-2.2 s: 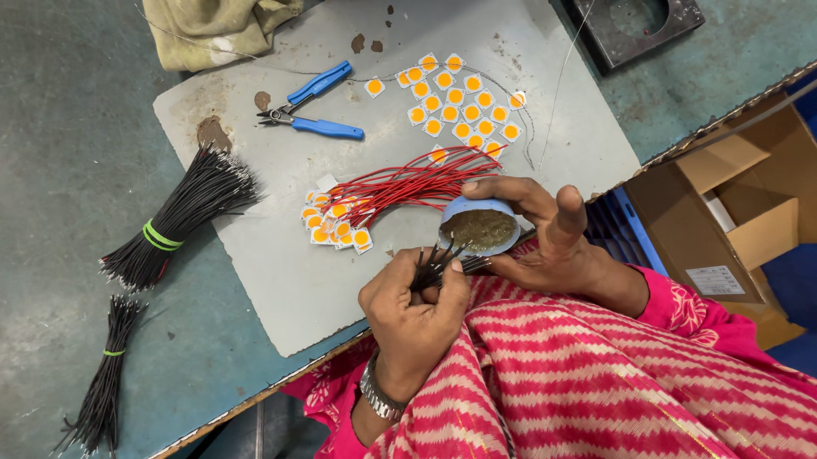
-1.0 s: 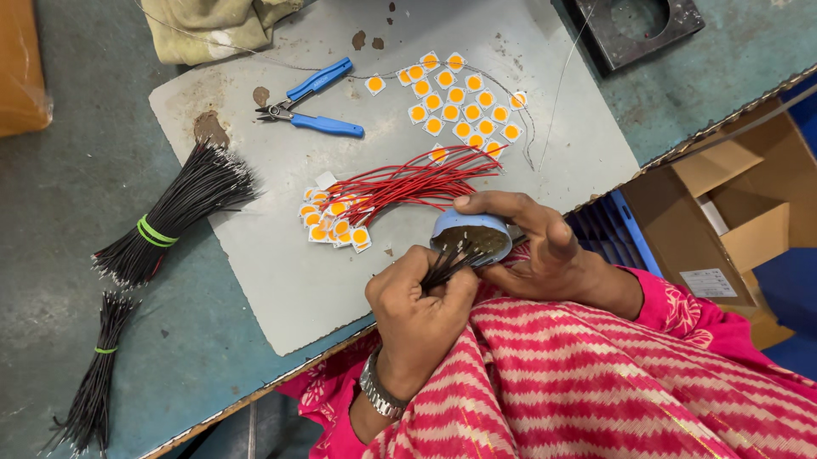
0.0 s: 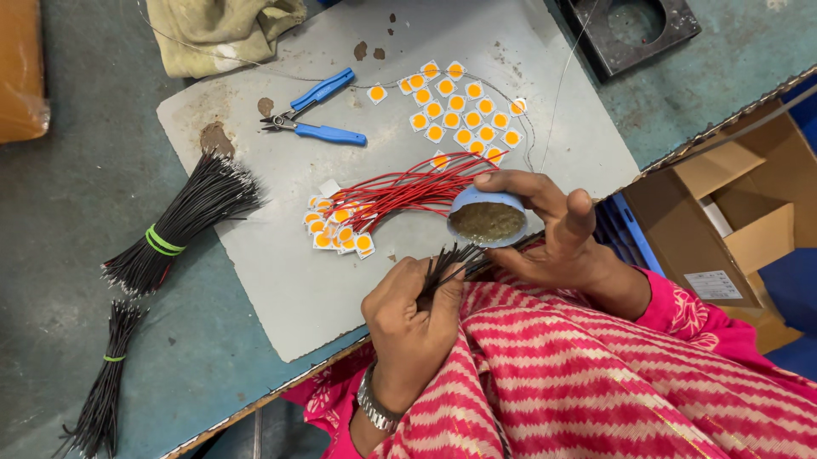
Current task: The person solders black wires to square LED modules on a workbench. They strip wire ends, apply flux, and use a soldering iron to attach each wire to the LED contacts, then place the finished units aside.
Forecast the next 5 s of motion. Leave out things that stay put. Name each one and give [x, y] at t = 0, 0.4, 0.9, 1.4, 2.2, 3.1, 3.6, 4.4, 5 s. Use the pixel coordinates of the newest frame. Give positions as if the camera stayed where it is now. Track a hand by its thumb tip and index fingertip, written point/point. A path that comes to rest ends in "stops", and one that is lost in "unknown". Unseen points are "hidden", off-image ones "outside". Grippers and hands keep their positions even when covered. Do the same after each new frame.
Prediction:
small blue flux cup: [486, 217] [485, 226] [482, 232] [476, 240] [489, 226] [481, 234] [476, 241] [585, 112] [599, 94]
small bunch of loose black wires: [437, 277] [434, 276] [438, 273] [438, 275] [431, 270] [430, 265] [430, 266] [255, 370] [287, 307]
left hand: [456, 267]/[445, 264] [453, 276]/[448, 274] [456, 278]/[447, 282] [458, 279]/[449, 283] [455, 274]/[444, 278] [450, 264]/[426, 290] [451, 262]/[420, 292] [291, 329]/[279, 331] [314, 267]/[305, 265]
right hand: [478, 243]/[580, 196] [484, 254]/[576, 202] [475, 253]/[570, 230] [474, 255]/[571, 246] [483, 252]/[585, 202] [475, 260]/[574, 214] [471, 264]/[560, 226] [558, 142]/[687, 56] [414, 228]/[384, 176]

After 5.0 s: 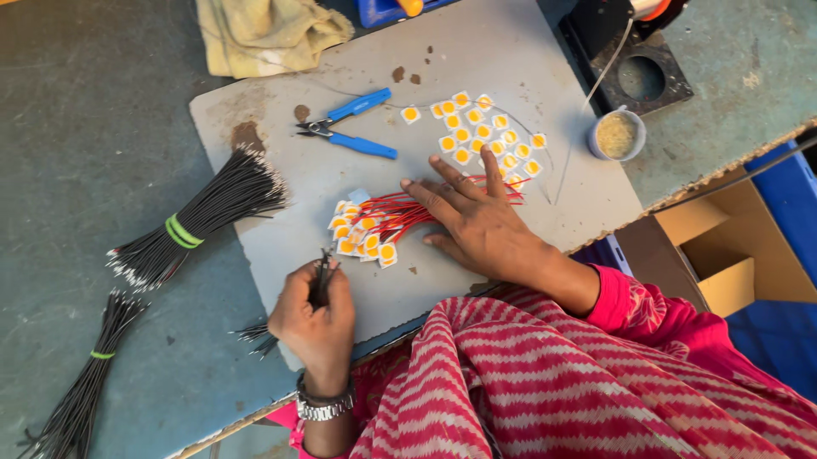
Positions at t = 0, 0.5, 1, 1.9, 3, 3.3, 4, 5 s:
small bunch of loose black wires: [300, 306] [307, 303] [330, 249] [369, 184] [378, 154] stops
bunch of LED modules with red wires: [398, 217] [454, 232] [482, 214] stops
blue soldering iron: hidden outside outside outside [545, 107] [534, 108] [520, 115] [550, 117]
left hand: [332, 268]/[323, 265] [344, 268]/[334, 264] [371, 223]/[367, 219] [418, 175]/[415, 159] [431, 145]/[420, 135] stops
right hand: [433, 239]/[412, 186] [490, 222]/[472, 212] [733, 102]/[757, 73] outside [559, 100]/[556, 105] [548, 102]/[547, 105] [531, 109]/[530, 109] [566, 108]/[563, 111]

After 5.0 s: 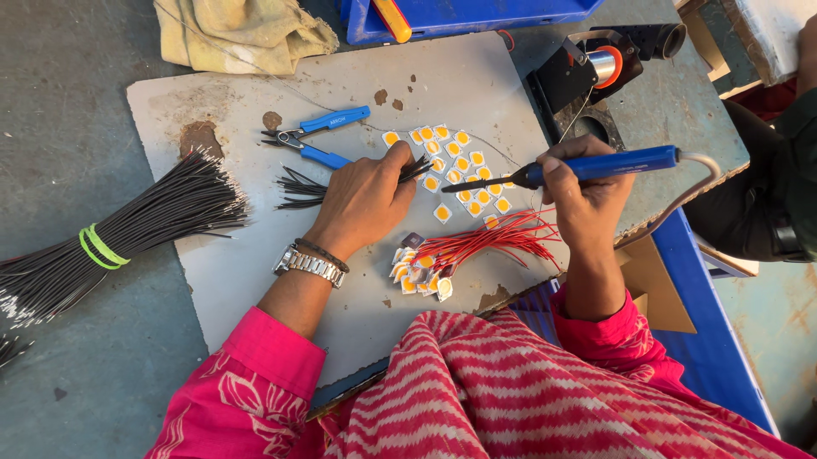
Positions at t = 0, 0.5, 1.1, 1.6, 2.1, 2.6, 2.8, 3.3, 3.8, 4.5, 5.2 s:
blue soldering iron: [559, 172] [536, 162] [535, 162] [526, 158] [528, 154] [529, 154] [529, 154] [526, 163] [529, 161] [525, 172] [529, 172]
right hand: [552, 160]/[548, 162] [529, 149]/[526, 150] [525, 148]/[524, 150] [514, 147]/[514, 145] [518, 143]/[516, 142] [520, 141]/[517, 142] [521, 142]/[517, 143] [516, 155]/[513, 152] [519, 149]/[517, 148] [514, 161]/[514, 161] [521, 162]/[518, 159]

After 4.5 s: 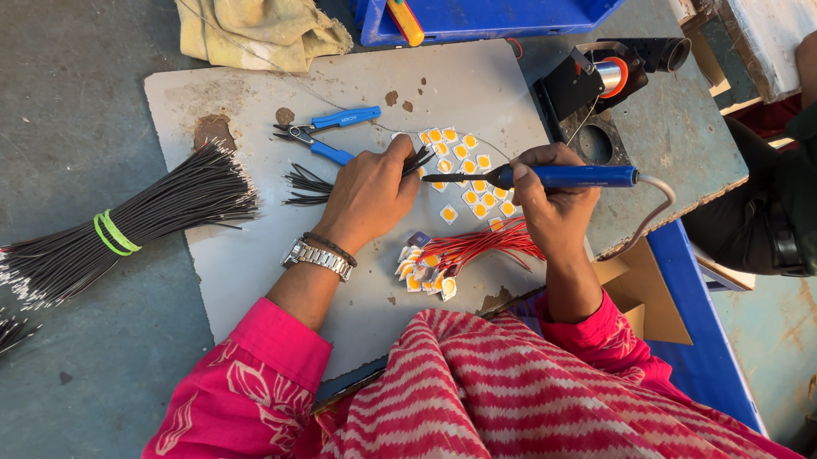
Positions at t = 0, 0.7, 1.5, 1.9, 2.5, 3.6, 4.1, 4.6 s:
small bunch of loose black wires: [359, 176] [359, 176] [363, 179] [334, 242] [321, 259] [317, 310] stops
blue soldering iron: [531, 176] [535, 176] [616, 180] [625, 213] [626, 210] [586, 238] [567, 249] [494, 258]
left hand: [415, 175]/[404, 164] [415, 174]/[403, 163] [421, 168]/[412, 157] [387, 230]/[377, 222] [376, 264]/[371, 250] [370, 316]/[365, 317] [369, 312]/[371, 306] [372, 308]/[371, 304]
right hand: [520, 165]/[520, 165] [528, 166]/[524, 163] [630, 167]/[621, 168] [657, 202]/[636, 201] [648, 199]/[632, 203] [613, 229]/[591, 243] [595, 241]/[591, 243] [482, 254]/[480, 247]

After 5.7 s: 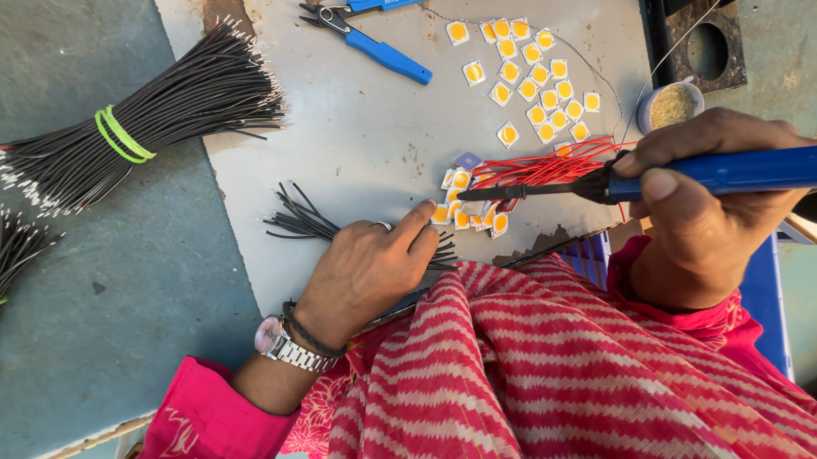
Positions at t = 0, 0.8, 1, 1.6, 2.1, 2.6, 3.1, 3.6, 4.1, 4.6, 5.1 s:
small bunch of loose black wires: [356, 237] [337, 280] [338, 279] [340, 278] [344, 277] [345, 280] [343, 279] [339, 281] [289, 260] [299, 251] [291, 296]
bunch of LED modules with red wires: [517, 179] [517, 179] [517, 179] [517, 179] [517, 179] [517, 179] [517, 179] [517, 179] [517, 189] [505, 190] [507, 188]
blue soldering iron: [645, 181] [569, 224] [565, 224] [567, 225] [565, 220] [569, 250] [584, 232] [591, 203] [566, 173] [493, 157] [426, 170]
square LED module with red wire: [439, 214] [422, 247] [421, 247] [421, 248] [421, 246] [420, 246] [420, 248] [422, 248] [355, 184] [372, 172] [370, 231]
left hand: [411, 247]/[413, 240] [399, 282]/[398, 274] [400, 281]/[396, 276] [401, 280]/[399, 272] [403, 279]/[400, 273] [404, 280]/[401, 273] [403, 281]/[402, 272] [400, 293]/[396, 278] [344, 225]/[331, 215] [359, 207]/[348, 192] [356, 271]/[345, 258]
right hand: [657, 170]/[658, 165] [557, 219]/[551, 216] [555, 219]/[549, 216] [557, 222]/[549, 218] [558, 219]/[553, 214] [553, 253]/[549, 239] [574, 233]/[588, 216] [602, 249]/[593, 207] [517, 212]/[559, 184] [460, 206]/[480, 168] [415, 231]/[415, 188]

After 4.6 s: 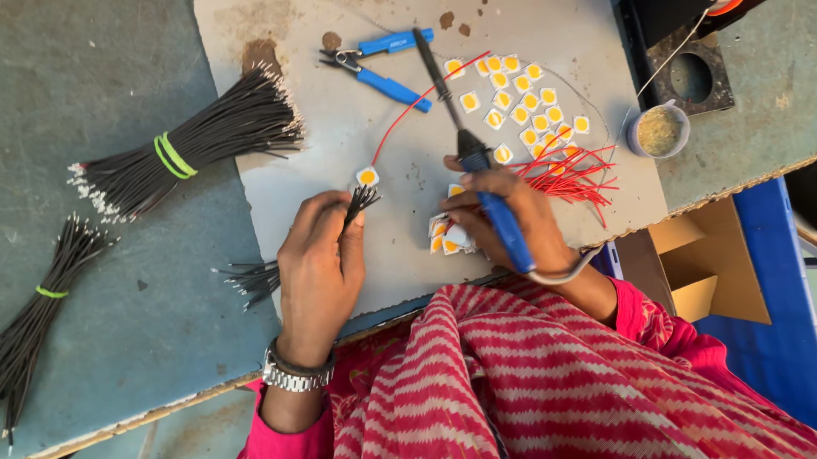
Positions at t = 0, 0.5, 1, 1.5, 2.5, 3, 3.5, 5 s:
small bunch of loose black wires: [306, 249] [298, 289] [303, 299] [309, 300] [314, 286] stops
bunch of LED modules with red wires: [500, 204] [497, 201] [496, 199] [498, 202] [492, 197] [476, 204] stops
blue soldering iron: [480, 168] [420, 180] [428, 204] [396, 206] [408, 219] [553, 225] [526, 254] [532, 264]
square LED module with red wire: [368, 177] [364, 226] stops
square LED module with red wire: hidden [395, 234] [392, 239] [394, 249] [397, 260] stops
left hand: [359, 211]/[350, 198] [357, 270]/[346, 256] [364, 291]/[354, 281] [376, 309]/[371, 287] [369, 291]/[368, 286] [363, 293]/[365, 287] [366, 294]/[371, 284] [371, 293]/[377, 278]
right hand: [454, 215]/[467, 177] [412, 236]/[408, 195] [410, 249]/[413, 217] [400, 252]/[387, 217] [412, 252]/[402, 235] [560, 225]/[549, 211] [500, 252]/[499, 244] [498, 262]/[499, 253]

